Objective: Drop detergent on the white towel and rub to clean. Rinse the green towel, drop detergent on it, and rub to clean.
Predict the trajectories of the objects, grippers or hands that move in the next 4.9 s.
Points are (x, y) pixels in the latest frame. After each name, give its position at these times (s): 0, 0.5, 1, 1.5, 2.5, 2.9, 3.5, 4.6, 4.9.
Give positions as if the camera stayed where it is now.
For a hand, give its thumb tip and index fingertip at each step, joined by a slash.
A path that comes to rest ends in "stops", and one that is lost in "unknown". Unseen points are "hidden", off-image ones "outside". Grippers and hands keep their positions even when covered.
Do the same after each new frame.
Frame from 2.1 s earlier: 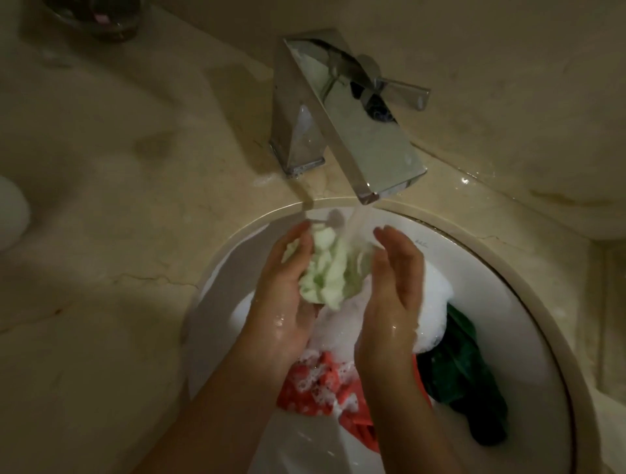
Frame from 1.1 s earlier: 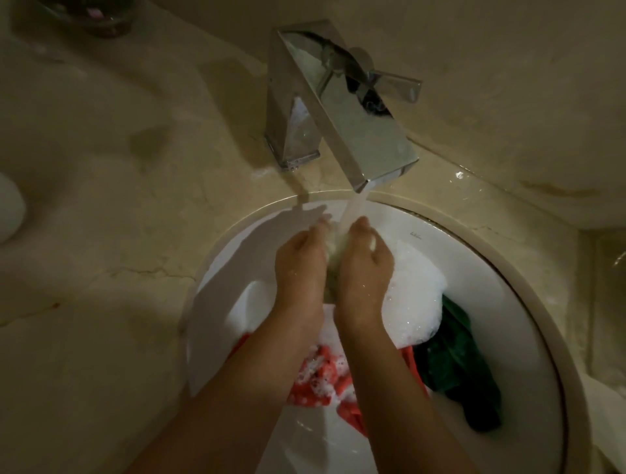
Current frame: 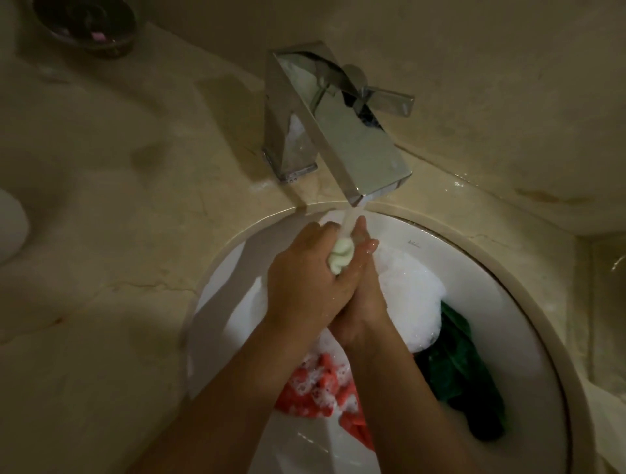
pale greenish-white towel: (340, 255) (326, 242) (299, 255) (344, 312) (244, 307) stops
dark green towel: (462, 369) (462, 369) (462, 369) (462, 369) (454, 347) (359, 268) (332, 315) (319, 267) (315, 253)
left hand: (370, 236)/(341, 243) (334, 225)/(346, 241) (322, 226)/(314, 239) (356, 266)/(351, 287) (293, 278)/(290, 245) (320, 226)/(335, 226) (314, 236)/(321, 237) unknown
right hand: (357, 222)/(324, 229) (347, 240)/(332, 259) unknown

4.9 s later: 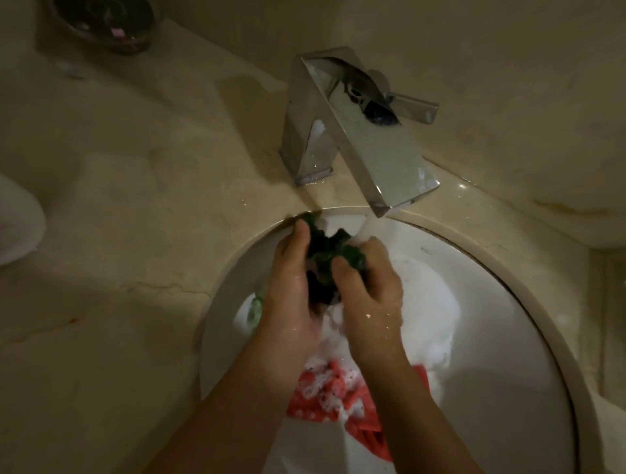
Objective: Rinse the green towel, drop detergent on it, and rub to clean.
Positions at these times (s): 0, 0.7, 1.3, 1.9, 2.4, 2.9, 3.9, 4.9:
dark green towel: (329, 259) (342, 273) (353, 284) (348, 286) (357, 277) (341, 245) (352, 260) (388, 300)
left hand: (308, 223)/(324, 223) (321, 225)/(341, 232) (341, 230)/(358, 243) (337, 242)/(357, 249) (334, 226)/(348, 227) (369, 214)/(370, 231) (338, 222)/(360, 238) (388, 243)/(400, 249)
right hand: (333, 245)/(335, 241) (353, 233)/(338, 240) (371, 224)/(366, 226) (376, 218)/(357, 235) (364, 252)/(382, 225) (358, 220)/(353, 231) (374, 236)/(349, 249) (440, 197)/(416, 139)

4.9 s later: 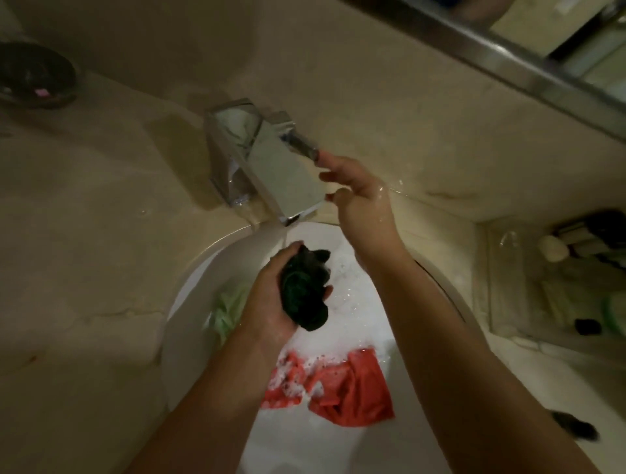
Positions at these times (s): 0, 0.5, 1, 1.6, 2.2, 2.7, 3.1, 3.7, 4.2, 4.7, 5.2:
dark green towel: (304, 286) (415, 400) (391, 355) (415, 330) (439, 404) (490, 429) (458, 461) (506, 456) (491, 400) (448, 375) (449, 379)
left hand: (307, 243)/(321, 246) (454, 408)/(446, 380) (390, 291)/(398, 332) (417, 296)/(420, 310) (475, 404)/(436, 378) outside/(463, 385) (533, 471)/(448, 404) outside/(482, 415) (435, 388)/(395, 307) (354, 308)/(316, 275) (357, 371)/(355, 304)
right hand: (340, 201)/(314, 160) (437, 374)/(403, 356) (407, 354)/(398, 369) (439, 304)/(426, 313) (503, 343)/(502, 351) (593, 342)/(532, 323) (482, 390)/(413, 389) (515, 414)/(519, 350) (606, 441)/(624, 360) (611, 405)/outside (563, 421)/(578, 363)

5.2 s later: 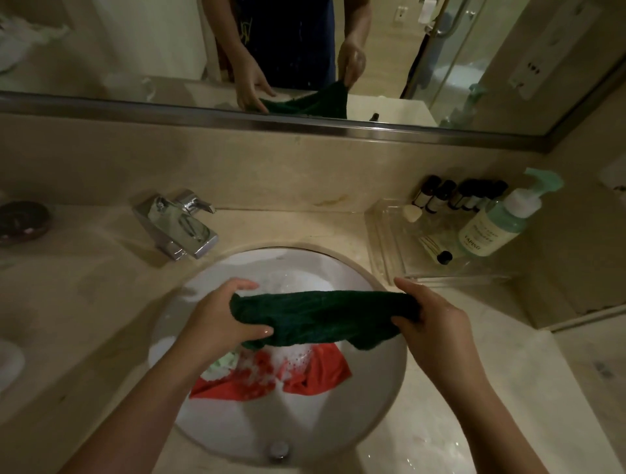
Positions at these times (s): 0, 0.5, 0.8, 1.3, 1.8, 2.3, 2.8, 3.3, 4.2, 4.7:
dark green towel: (325, 317) (335, 314) (326, 338) (344, 350) (355, 340) (333, 331) (329, 340) (330, 338) (329, 327) (333, 324)
small brown detergent bottle: (435, 329) (435, 329) (435, 329) (435, 331) (414, 322) (361, 290) (369, 269) (373, 267) (368, 257) (368, 258)
left hand: (271, 332)/(261, 292) (267, 299)/(258, 307) (305, 311)/(328, 321) (337, 331)/(346, 332) (334, 307)/(344, 309) (327, 316)/(332, 296) (311, 322)/(325, 303) (307, 321)/(322, 297) (324, 308)/(329, 289) (325, 309)/(333, 293)
right hand: (395, 317)/(393, 279) (402, 281)/(394, 285) (298, 395)/(292, 359) (427, 338)/(452, 316) (405, 337)/(405, 310) (353, 305)/(343, 263) (365, 271)/(358, 249) (368, 256)/(365, 246) (355, 251)/(360, 234) (351, 261)/(360, 239)

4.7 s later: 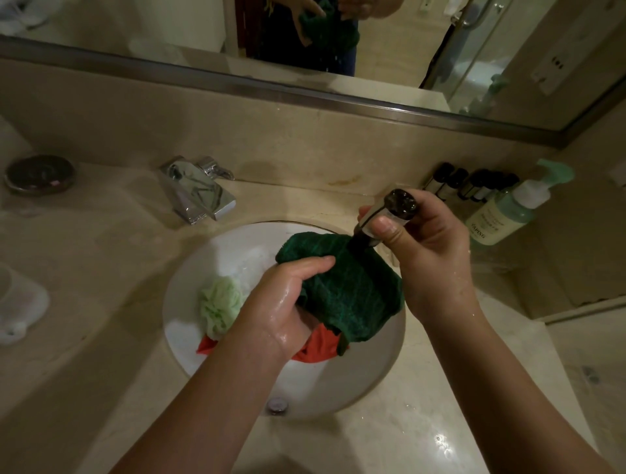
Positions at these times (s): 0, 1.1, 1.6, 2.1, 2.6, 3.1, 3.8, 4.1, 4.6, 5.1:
dark green towel: (344, 282) (340, 270) (341, 265) (341, 266) (339, 272) (341, 267) (340, 280) (344, 280) (344, 277) (345, 273)
small brown detergent bottle: (385, 217) (393, 200) (410, 204) (403, 206) (407, 200) (407, 204) (411, 235) (423, 227) (427, 211) (421, 194)
left hand: (339, 266)/(345, 256) (337, 251)/(346, 240) (338, 246)/(348, 232) (340, 246)/(346, 232) (337, 255)/(345, 243) (331, 249)/(344, 232) (326, 261)/(343, 246) (328, 261)/(348, 248) (327, 258)/(346, 242) (332, 255)/(348, 238)
right hand: (369, 220)/(378, 200) (385, 202)/(390, 181) (410, 200)/(414, 189) (406, 199)/(393, 194) (406, 189)/(409, 180) (409, 197)/(400, 200) (408, 232)/(428, 220) (436, 225)/(423, 222) (444, 199)/(424, 195) (429, 180)/(424, 177)

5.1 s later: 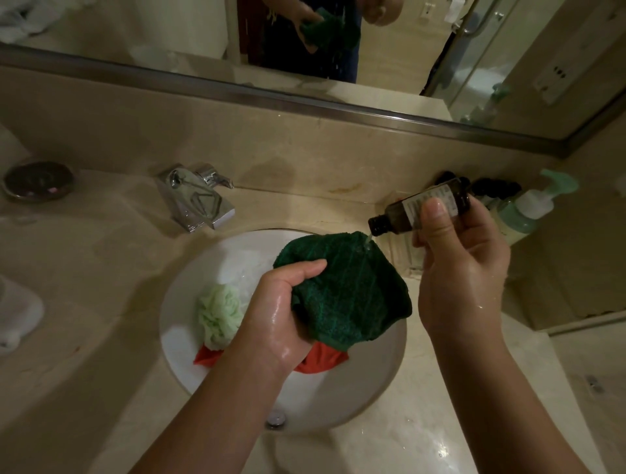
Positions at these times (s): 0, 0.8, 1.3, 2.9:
dark green towel: (345, 287) (333, 288) (331, 300) (312, 332)
small brown detergent bottle: (423, 208) (399, 278) (393, 286) (425, 298)
left hand: (331, 269)/(348, 251) (325, 270)/(346, 254) (320, 280)/(336, 265) (311, 301)/(323, 303)
right hand: (431, 195)/(426, 190) (388, 278)/(413, 281) (378, 300)/(404, 310) (320, 314)/(320, 285)

